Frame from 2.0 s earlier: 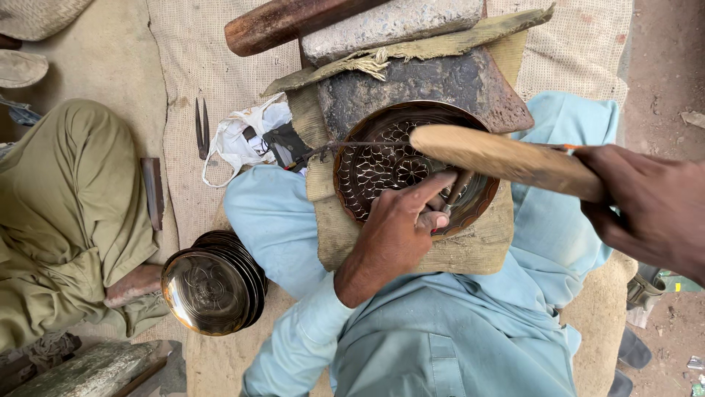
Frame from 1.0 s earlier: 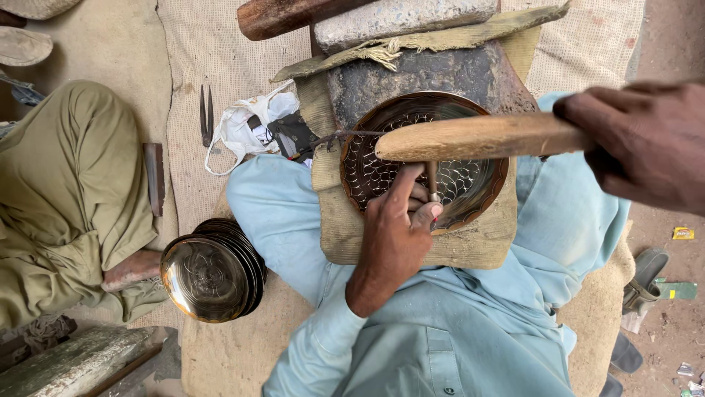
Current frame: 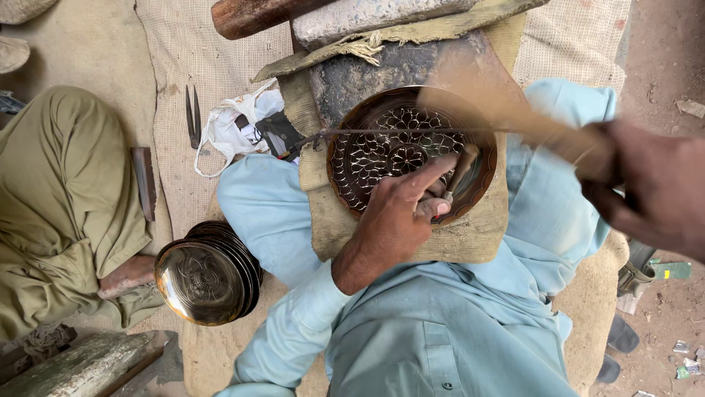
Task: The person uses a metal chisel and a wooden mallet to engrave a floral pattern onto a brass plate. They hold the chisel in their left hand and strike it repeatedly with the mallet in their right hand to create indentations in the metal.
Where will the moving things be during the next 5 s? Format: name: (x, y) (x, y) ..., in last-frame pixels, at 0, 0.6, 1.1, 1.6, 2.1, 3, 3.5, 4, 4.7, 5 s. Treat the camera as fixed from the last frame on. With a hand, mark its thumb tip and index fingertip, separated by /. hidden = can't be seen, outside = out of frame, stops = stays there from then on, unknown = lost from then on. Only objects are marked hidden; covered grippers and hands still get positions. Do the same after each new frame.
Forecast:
wooden mallet: (518, 119) (652, 101) (486, 127) (420, 100) (534, 154) (539, 130) (434, 106) (460, 95) (511, 88) (492, 93)
metal chisel: (459, 172) (479, 184) (431, 180) (414, 174) (468, 185) (466, 176) (400, 180) (436, 165) (369, 155) (362, 136)
left hand: (446, 205)/(458, 158) (458, 205)/(489, 165) (438, 202)/(426, 162) (439, 199)/(413, 165) (452, 204)/(468, 153) (455, 198)/(468, 154) (431, 193)/(404, 179) (445, 195)/(434, 153) (401, 184)/(382, 147) (379, 163)/(362, 122)
right hand: (587, 180)/(599, 141) (579, 183)/(600, 153) (597, 134)/(567, 97) (562, 112)/(532, 77) (605, 189)/(610, 147) (590, 169)/(594, 124) (551, 111)/(513, 69) (576, 114)/(538, 78) (516, 160)/(541, 132) (480, 164)/(500, 144)

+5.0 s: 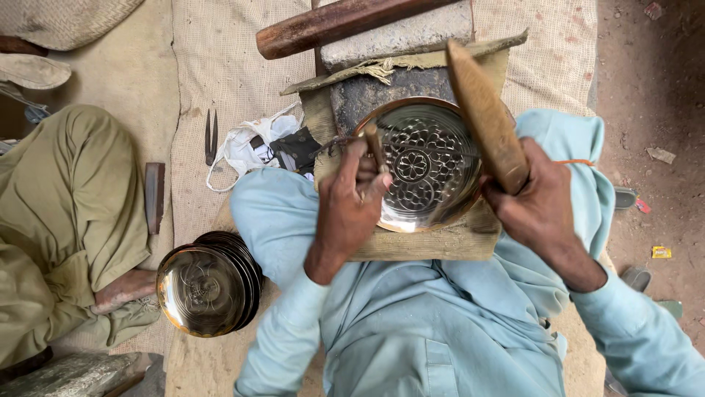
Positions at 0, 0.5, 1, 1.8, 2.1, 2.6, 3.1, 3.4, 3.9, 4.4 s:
wooden mallet: (487, 116) (542, 111) (509, 219) (427, 164) (449, 142) (512, 223) (599, 186) (493, 197) (411, 104) (482, 179)
metal chisel: (377, 149) (441, 185) (441, 208) (386, 204) (407, 191) (457, 211) (460, 213) (432, 206) (391, 202) (428, 200)
left hand: (390, 173)/(377, 137) (425, 215)/(444, 171) (425, 222)/(459, 189) (407, 218)/(379, 189) (416, 216)/(403, 180) (433, 228)/(464, 193) (435, 225)/(467, 194) (427, 219)/(448, 175) (414, 219)/(389, 193) (422, 222)/(428, 181)
right hand: (479, 176)/(496, 159) (509, 193)/(534, 177) (528, 255)/(542, 226) (516, 164)/(501, 137) (539, 176)/(524, 154) (525, 268)/(545, 243) (531, 237)/(552, 225) (544, 226)/(551, 199) (520, 163)/(505, 133) (548, 210)/(541, 176)

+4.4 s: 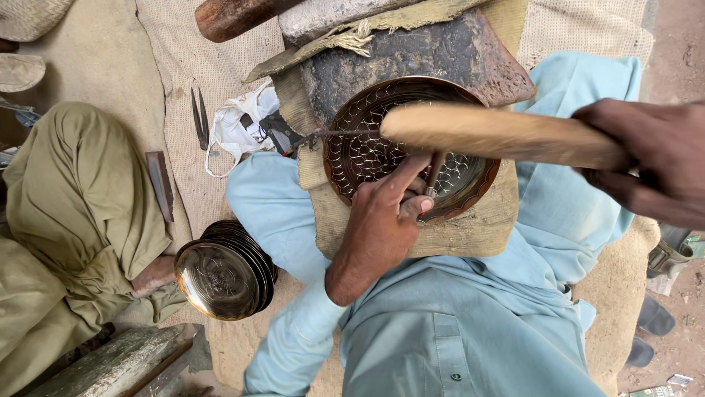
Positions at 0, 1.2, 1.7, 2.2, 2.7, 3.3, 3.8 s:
wooden mallet: (504, 135) (566, 83) (427, 104) (525, 113) (567, 144) (502, 79) (417, 68)
metal chisel: (434, 174) (448, 165) (392, 179) (445, 164) (470, 175) (426, 162) (411, 168)
left hand: (428, 200)/(433, 152) (434, 197)/(447, 148) (422, 196)/(392, 172) (437, 199)/(440, 149) (450, 202)/(473, 154) (434, 196)/(420, 152) (433, 192)/(405, 155)
right hand: (587, 169)/(580, 127) (584, 169)/(575, 126) (561, 122)/(529, 69) (599, 169)/(588, 124) (593, 198)/(622, 159) (592, 132)/(587, 75) (567, 95)/(526, 51)

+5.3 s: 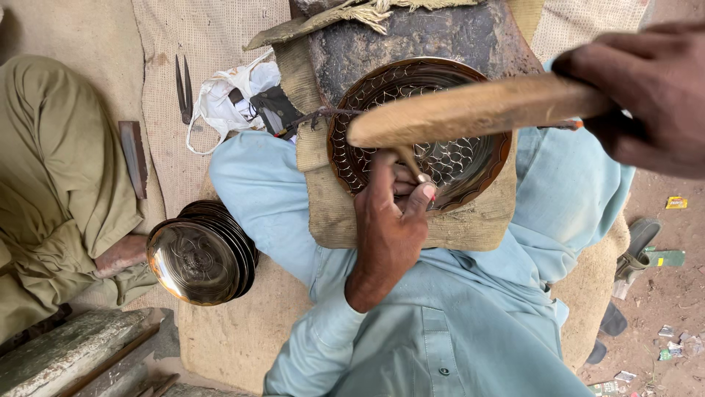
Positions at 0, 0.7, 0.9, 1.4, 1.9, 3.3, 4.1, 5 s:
wooden mallet: (479, 110) (478, 100) (518, 114) (587, 120) (595, 52) (528, 127) (651, 54) (489, 132)
metal chisel: (411, 164) (443, 151) (460, 152) (498, 170) (455, 148) (485, 171) (439, 123) (425, 163)
engraved brass plate: (420, 137) (420, 137) (420, 137) (420, 137) (420, 137) (420, 137) (426, 114) (415, 138)
left hand: (433, 180)/(408, 156) (444, 181)/(438, 134) (450, 188)/(459, 136) (472, 191)/(516, 146) (452, 183)/(458, 131) (463, 186)/(490, 144) (430, 167)/(448, 105) (418, 188)/(428, 138)
right hand: (589, 113)/(559, 69) (582, 133)/(578, 85) (602, 160)/(612, 118) (615, 173)/(639, 153) (604, 133)/(605, 79) (576, 172)/(592, 139) (549, 127)/(580, 90) (552, 179)/(560, 141)

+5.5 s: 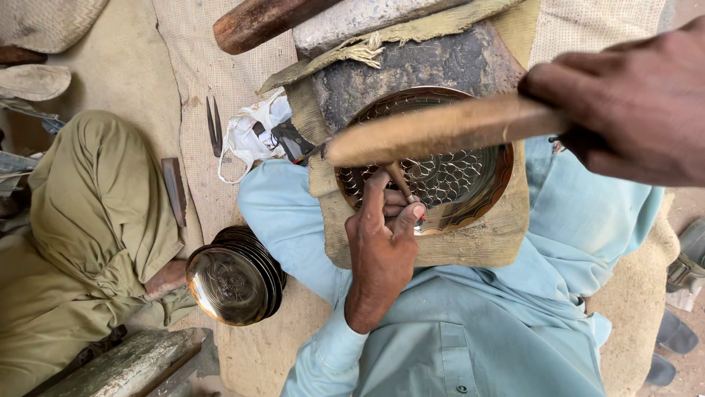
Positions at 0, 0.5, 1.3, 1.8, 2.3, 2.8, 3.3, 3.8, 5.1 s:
wooden mallet: (449, 129) (547, 126) (616, 159) (483, 150) (459, 139) (624, 146) (525, 167) (462, 89) (542, 132)
metal chisel: (402, 184) (458, 181) (470, 195) (417, 189) (416, 189) (474, 195) (467, 198) (398, 188) (469, 184)
left hand: (420, 203)/(398, 169) (437, 207)/(457, 161) (442, 212)/(473, 172) (425, 204)/(409, 168) (428, 202)/(410, 164) (446, 213)/(479, 172) (441, 207)/(472, 168) (426, 202)/(396, 177) (448, 205)/(470, 162)
right hand: (558, 138)/(535, 104) (572, 220)/(595, 184) (585, 210)/(606, 175) (579, 168)/(562, 123) (575, 149)/(556, 105) (570, 226)/(600, 196) (588, 201)/(611, 170) (558, 141)/(543, 79) (612, 178)/(617, 146)

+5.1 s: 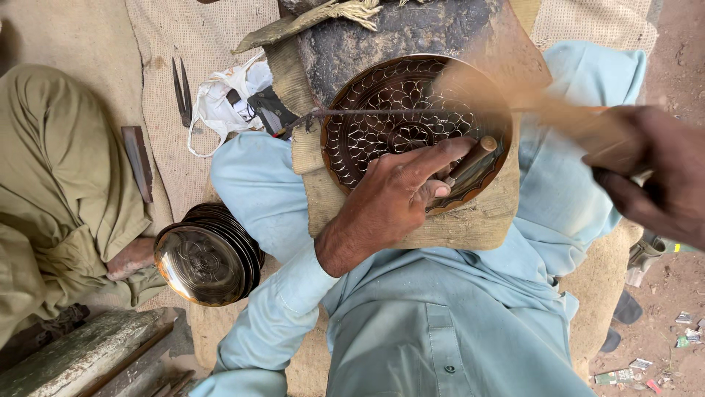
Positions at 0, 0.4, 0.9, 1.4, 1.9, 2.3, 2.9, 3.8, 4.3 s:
wooden mallet: (540, 110) (485, 70) (476, 59) (540, 142) (600, 47) (428, 67) (551, 137) (506, 104) (447, 54)
metal chisel: (468, 163) (396, 158) (431, 147) (471, 171) (448, 146) (405, 154) (476, 169) (444, 157) (422, 148)
left hand: (444, 185)/(472, 139) (425, 176)/(395, 151) (437, 180)/(428, 132) (452, 188)/(478, 140) (442, 179)/(445, 127) (435, 175)/(407, 146) (457, 189)/(487, 135) (447, 182)/(439, 136) (443, 176)/(418, 134)
right hand: (606, 162)/(614, 129) (587, 99)/(579, 45) (601, 114)/(567, 73) (602, 187)/(613, 150) (591, 123)/(597, 65) (570, 98)/(534, 44) (610, 181)/(624, 141) (621, 124)/(601, 69) (611, 80)/(576, 28)

